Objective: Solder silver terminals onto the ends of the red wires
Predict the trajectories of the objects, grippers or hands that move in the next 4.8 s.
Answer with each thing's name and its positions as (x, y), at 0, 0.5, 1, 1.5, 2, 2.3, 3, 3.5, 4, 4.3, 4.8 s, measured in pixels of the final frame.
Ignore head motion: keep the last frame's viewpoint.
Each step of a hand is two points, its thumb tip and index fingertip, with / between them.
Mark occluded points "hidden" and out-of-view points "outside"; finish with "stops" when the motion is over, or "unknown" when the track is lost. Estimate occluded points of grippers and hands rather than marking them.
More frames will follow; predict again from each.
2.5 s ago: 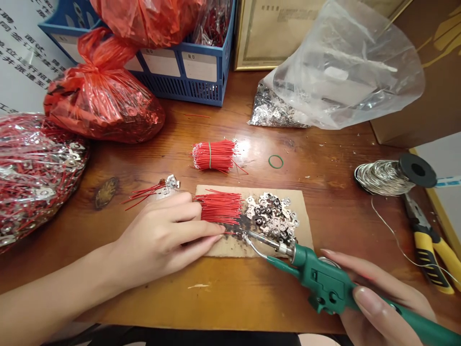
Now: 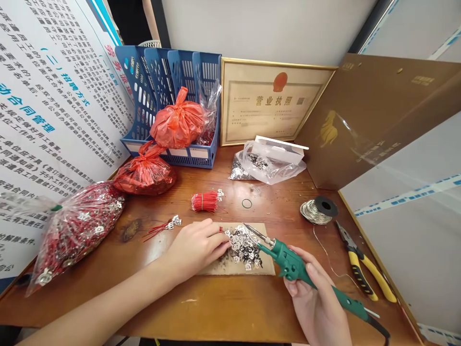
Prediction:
green soldering gun: (297, 267) (297, 268) (298, 266) (297, 266) (297, 267) (297, 268) (296, 268) (291, 267) (291, 267) (291, 267) (286, 268)
small silver terminal: hidden hidden (227, 263) (227, 258) (226, 260) (215, 260) (220, 259) stops
short red wire: hidden hidden hidden hidden hidden hidden hidden hidden hidden (206, 233) (209, 259)
left hand: (229, 241)/(224, 242) (229, 238)/(222, 240) (225, 260)/(219, 262) (215, 260)/(223, 266) (220, 260)/(222, 264) (217, 262)/(216, 258) (208, 238)/(210, 232) (205, 234)/(208, 240) (204, 233)/(206, 237) (206, 232)/(207, 237) (204, 256)/(207, 262)
right hand: (306, 260)/(291, 249) (307, 261)/(290, 248) (306, 259)/(290, 248) (306, 261)/(291, 249) (304, 259)/(290, 248) (304, 260)/(290, 248) (304, 261)/(290, 250) (301, 262)/(289, 251) (301, 261)/(289, 251) (300, 262)/(289, 251) (295, 261)/(285, 251)

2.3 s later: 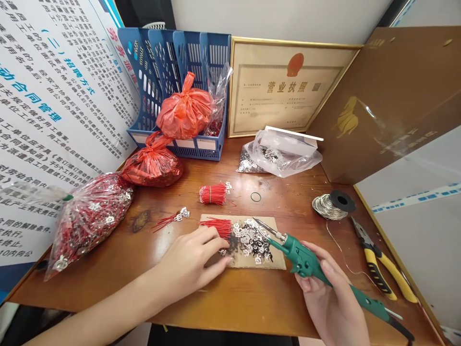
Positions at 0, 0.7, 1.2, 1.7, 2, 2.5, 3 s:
green soldering gun: (311, 263) (309, 264) (305, 262) (304, 262) (304, 262) (300, 263) (299, 263)
short red wire: hidden hidden hidden hidden (215, 225) (218, 251) (220, 254)
left hand: (227, 255)/(225, 251) (216, 230)/(219, 225) (214, 227)/(217, 232) (212, 225)/(214, 229) (214, 224)/(215, 230) (213, 248)/(217, 254) (212, 254)/(219, 260)
right hand: (320, 256)/(303, 243) (319, 257)/(302, 244) (317, 258)/(302, 246) (316, 258)/(302, 246) (316, 258)/(301, 246) (310, 257)/(297, 246) (308, 256)/(297, 244)

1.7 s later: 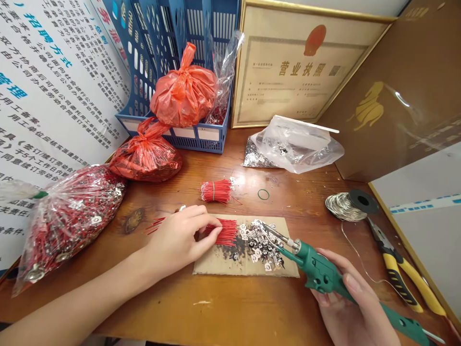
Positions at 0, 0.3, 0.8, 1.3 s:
short red wire: hidden (220, 227) (224, 258) (226, 261)
left hand: (216, 227)/(219, 231) (219, 226)/(220, 232) (218, 254)/(222, 261) (217, 261)/(224, 268)
right hand: (344, 271)/(320, 253) (344, 272)/(319, 252) (337, 270)/(316, 254) (334, 269)/(316, 252)

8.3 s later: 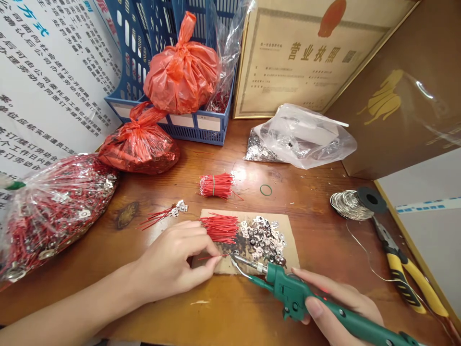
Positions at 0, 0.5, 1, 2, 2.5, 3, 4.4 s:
green soldering gun: (299, 295) (299, 296) (311, 294) (313, 286) (319, 281) (324, 276) (335, 266)
small silver terminal: (235, 254) (235, 254) (235, 254) (236, 254) (216, 249) (172, 214) hidden
short red wire: (223, 257) (223, 257) (223, 257) (223, 256) (201, 251) (156, 219) hidden
left hand: (215, 253)/(215, 264) (215, 253)/(216, 263) (215, 252)/(214, 262) (218, 254)/(217, 266) (189, 248)/(196, 252) (171, 224)/(173, 211) (246, 249)/(238, 253)
right hand: (300, 292)/(290, 274) (302, 292)/(291, 272) (319, 290)/(304, 269) (325, 283)/(307, 264) unknown

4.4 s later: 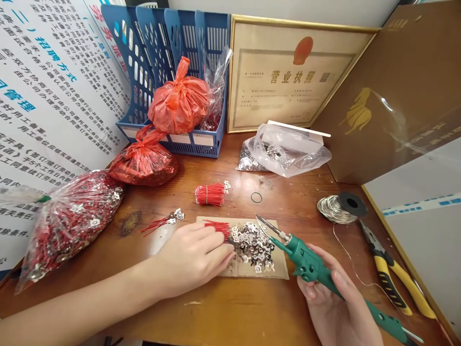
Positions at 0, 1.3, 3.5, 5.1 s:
green soldering gun: (315, 266) (304, 273) (276, 298) (278, 298)
small silver terminal: (235, 252) (220, 258) stops
short red wire: hidden (209, 230) (208, 260) (209, 258)
left hand: (233, 251)/(228, 256) (204, 230)/(207, 233) (203, 257)/(201, 265) (203, 257)/(201, 265)
right hand: (334, 267)/(310, 249) (318, 272)/(302, 255) (282, 299)/(274, 276) (282, 301)/(277, 281)

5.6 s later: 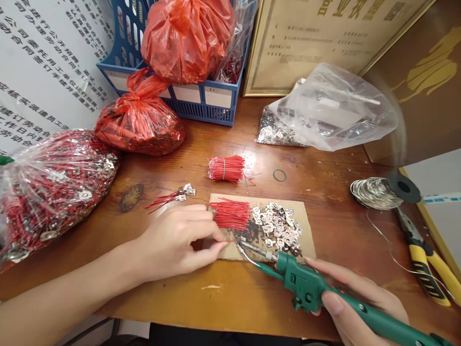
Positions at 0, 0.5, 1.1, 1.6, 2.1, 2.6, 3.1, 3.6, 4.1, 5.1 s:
green soldering gun: (309, 286) (309, 287) (309, 286) (315, 285) (328, 282) (334, 280) (340, 280) (350, 267) (360, 258) (357, 259)
small silver terminal: (241, 240) (241, 240) (241, 240) (241, 240) (243, 242) (243, 244) (234, 243) (188, 201) hidden hidden
short red wire: (228, 242) (228, 242) (228, 242) (228, 242) (230, 242) (229, 243) (217, 242) (169, 203) hidden hidden
small silver terminal: hidden hidden hidden hidden hidden hidden hidden hidden (280, 245) (261, 252)
left hand: (222, 238)/(221, 249) (223, 238)/(221, 248) (224, 240)/(222, 248) (223, 240)/(221, 248) (223, 239)/(223, 248) (224, 241)/(226, 247) (212, 242)/(216, 240) (180, 211)/(181, 196) (264, 250)/(277, 252) (254, 251)/(257, 250)
right hand: (314, 288)/(307, 266) (315, 289)/(308, 266) (315, 289)/(308, 266) (324, 285)/(314, 262) (342, 280)/(324, 257) (353, 277)/(327, 253) (360, 281)/(327, 254) (377, 270)/(338, 241) (397, 258)/(354, 234) (395, 264)/(348, 235)

